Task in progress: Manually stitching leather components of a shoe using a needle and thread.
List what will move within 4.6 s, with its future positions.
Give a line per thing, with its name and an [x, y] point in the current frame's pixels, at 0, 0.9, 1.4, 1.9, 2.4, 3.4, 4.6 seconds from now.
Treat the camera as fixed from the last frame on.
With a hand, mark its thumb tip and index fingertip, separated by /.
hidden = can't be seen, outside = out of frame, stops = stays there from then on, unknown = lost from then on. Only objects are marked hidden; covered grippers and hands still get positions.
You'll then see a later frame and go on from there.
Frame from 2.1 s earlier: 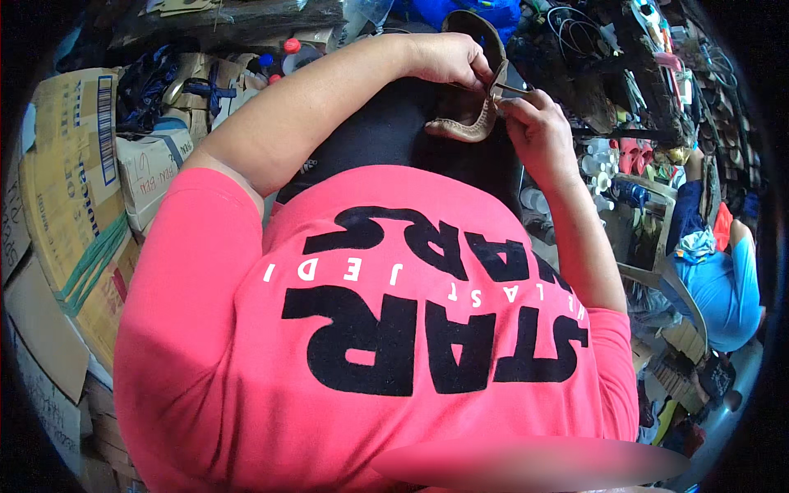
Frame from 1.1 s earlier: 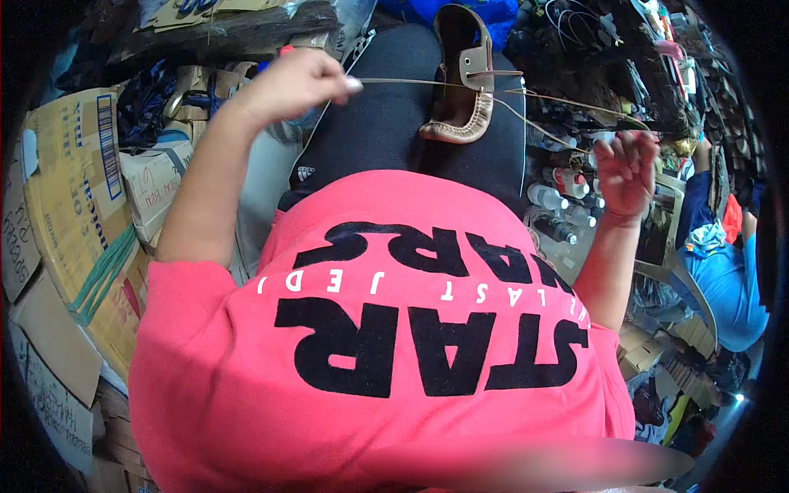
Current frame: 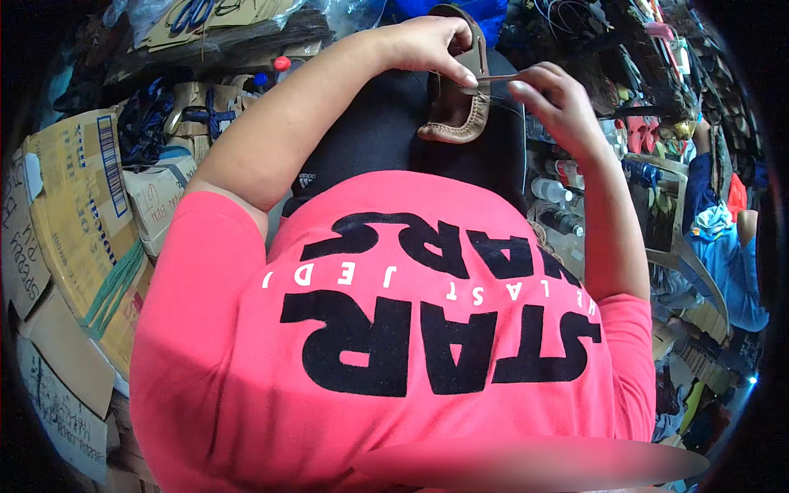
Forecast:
tan stitching thread with needles: [508, 96] [483, 94] [468, 87] [469, 84] [478, 89] [485, 94] [476, 92]
left hand: [471, 79]/[461, 45] [411, 62]/[418, 37] [418, 71]/[451, 65] [438, 74]/[450, 71] [448, 81]/[456, 76] [451, 86]/[457, 81] [441, 87]/[452, 80]
right hand: [519, 88]/[523, 84] [511, 114]/[501, 101] [509, 100]/[499, 85] [501, 104]/[473, 58] [506, 104]/[489, 63] [502, 103]/[504, 86] [493, 105]/[484, 91]

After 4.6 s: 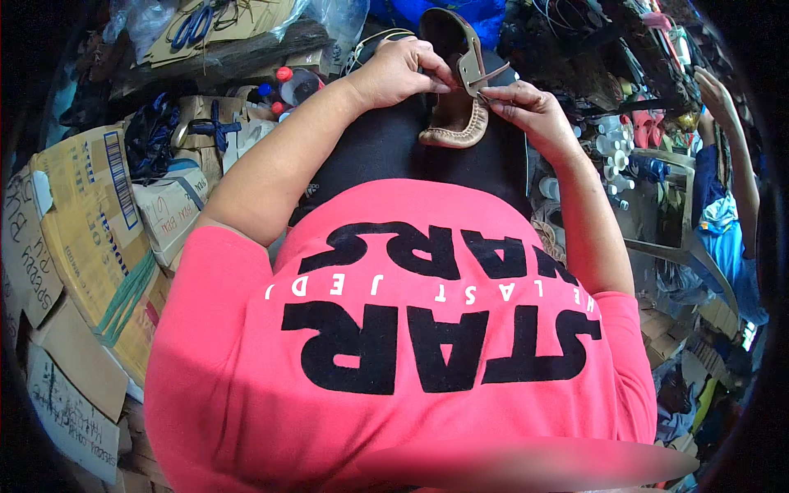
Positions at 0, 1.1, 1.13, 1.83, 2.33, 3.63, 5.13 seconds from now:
brown leather moccasin shoe upper: [457, 80] [457, 80] [457, 80] [454, 88] [454, 88] [516, 65] [465, 83]
tan stitching thread with needles: [476, 95] [472, 84] [472, 86] [494, 91] [493, 98] [479, 64] [621, 111]
left hand: [440, 91]/[451, 83] [443, 93]/[449, 87] [444, 93]/[452, 87] [423, 41]/[435, 62] [241, 118]/[226, 128] [472, 27]/[492, 25] [452, 45]/[456, 33]
right hand: [494, 107]/[484, 93] [492, 97]/[487, 93] [492, 98]/[487, 93] [597, 32]/[579, 29] [623, 145]/[631, 157] [566, 141]/[565, 127] unknown

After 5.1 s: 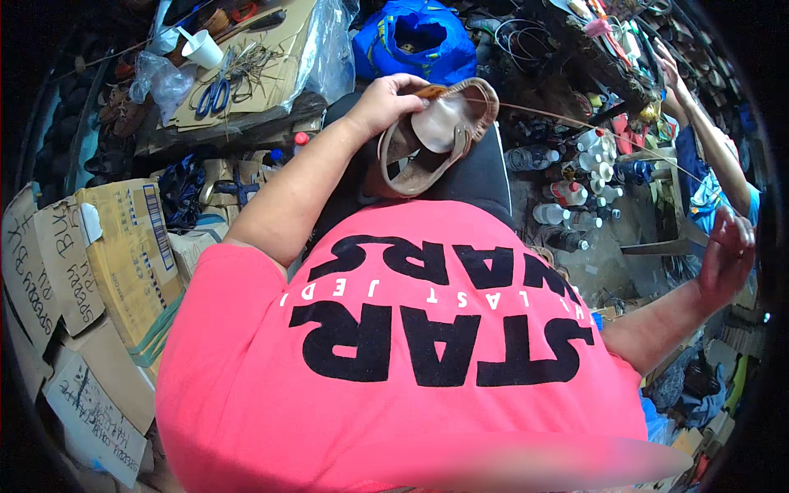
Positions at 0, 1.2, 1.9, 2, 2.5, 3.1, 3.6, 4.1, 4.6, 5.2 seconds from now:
brown leather moccasin shoe upper: [435, 136] [453, 143] [455, 144] [454, 145] [458, 143] [457, 147] [457, 148] [454, 145] [483, 125] [509, 109]
tan stitching thread with needles: [579, 124] [476, 119] [477, 120] [477, 120] [479, 119] [474, 121] [478, 125] [483, 119] [511, 123] hidden
left hand: [425, 102]/[428, 91] [460, 113]/[455, 112] [462, 114]/[456, 112] [462, 114]/[455, 112] [459, 112]/[459, 117] [465, 126]/[462, 116] [468, 128]/[468, 120] [471, 122]/[466, 115] [485, 115]/[485, 100] [498, 129]/[503, 109]
right hand: [750, 236]/[750, 239] [485, 129]/[483, 122] [486, 131]/[483, 123] [486, 131]/[483, 123] [482, 128]/[485, 118] [489, 135]/[478, 121] [491, 133]/[487, 128] [492, 129]/[488, 119] [506, 123]/[506, 116] [518, 130]/[515, 114]

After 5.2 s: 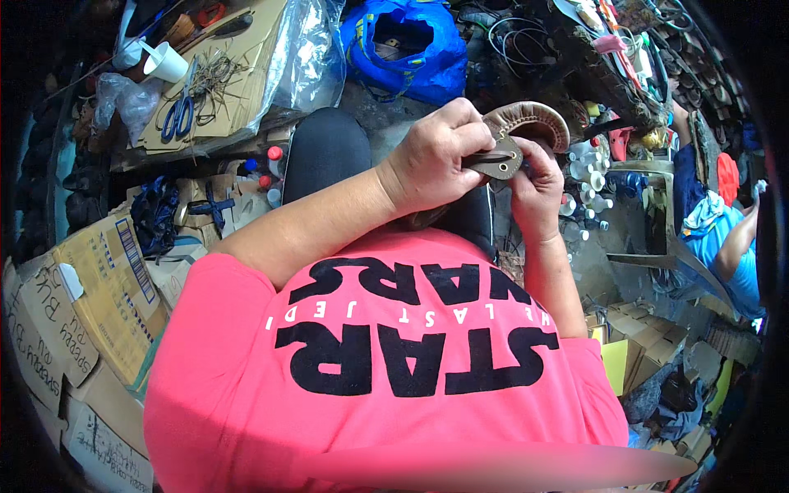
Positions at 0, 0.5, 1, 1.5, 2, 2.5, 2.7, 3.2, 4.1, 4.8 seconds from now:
brown leather moccasin shoe upper: [496, 154] [490, 160] [441, 177] [437, 177] [438, 182] [442, 176] [445, 175] [444, 179] [493, 153] [458, 154]
left hand: [483, 167]/[490, 147] [478, 166]/[483, 150] [450, 133]/[456, 118] [446, 138]/[449, 134] [453, 148]/[453, 130] [457, 146]/[457, 139] [460, 147]/[461, 140] [461, 149]/[457, 138] [480, 156]/[493, 140] [448, 127]/[466, 119]
right hand: [505, 161]/[504, 145] [501, 160]/[499, 152] [476, 149]/[476, 139] [471, 154]/[470, 146] [474, 157]/[462, 142] [483, 161]/[475, 151] [485, 157]/[479, 149] [490, 155]/[483, 148] [507, 152]/[509, 141] [498, 159]/[499, 146]

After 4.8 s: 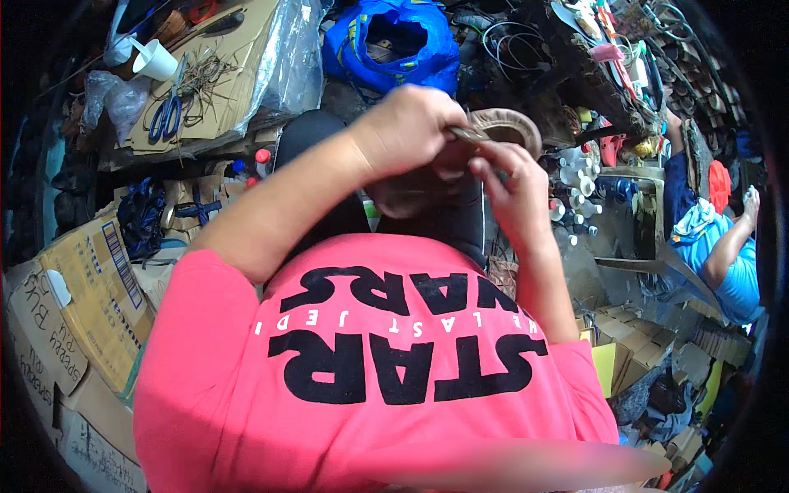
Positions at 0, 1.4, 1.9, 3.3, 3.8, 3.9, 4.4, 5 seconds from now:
brown leather moccasin shoe upper: [450, 160] [439, 151] [414, 144] [422, 143] [413, 117] [410, 96] [431, 147] [414, 166]
tan stitching thread with needles: hidden [472, 169] [506, 184] [460, 149] [457, 141] [461, 143] [465, 162] [523, 204]
left hand: [441, 132]/[460, 125] [468, 160]/[459, 147] [442, 151]/[435, 146] [449, 139]/[438, 134] [443, 84]/[425, 89] [444, 73]/[422, 83] [469, 137]/[434, 140] [426, 177]/[431, 167]
right hand: [491, 166]/[492, 153] [489, 183]/[482, 179] [578, 233]/[576, 233] [476, 162]/[480, 141] [467, 159]/[455, 166] [481, 190]/[476, 182] [474, 150]/[478, 132] [644, 258]/[643, 259]

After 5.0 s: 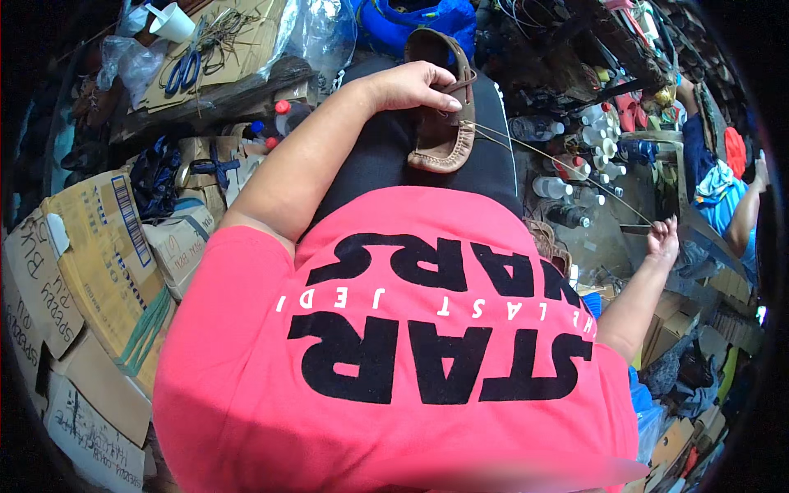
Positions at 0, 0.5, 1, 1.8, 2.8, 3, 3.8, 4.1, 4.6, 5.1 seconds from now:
brown leather moccasin shoe upper: [443, 104] [442, 104] [448, 106] [493, 114] [497, 114] [497, 115] stops
tan stitching thread with needles: [549, 160] [484, 125] [490, 124] [522, 137] [523, 139] [523, 141] [525, 145] [526, 145] [522, 142] [525, 152]
left hand: [457, 112]/[459, 106] [431, 126]/[457, 108] [454, 127]/[470, 111] [504, 124]/[514, 121] [506, 123]/[518, 114] [505, 124]/[517, 117] [503, 131]/[512, 128] [504, 129]/[513, 127] [506, 131]/[517, 126] [502, 132]/[517, 134]
right hand: [672, 213]/[671, 214] [500, 130]/[488, 116] [507, 127]/[497, 115] [534, 146]/[524, 134] [526, 142]/[520, 136] [530, 147]/[523, 142] [536, 151]/[532, 145] [535, 150]/[531, 145] [527, 148]/[525, 144] [530, 156]/[528, 149]

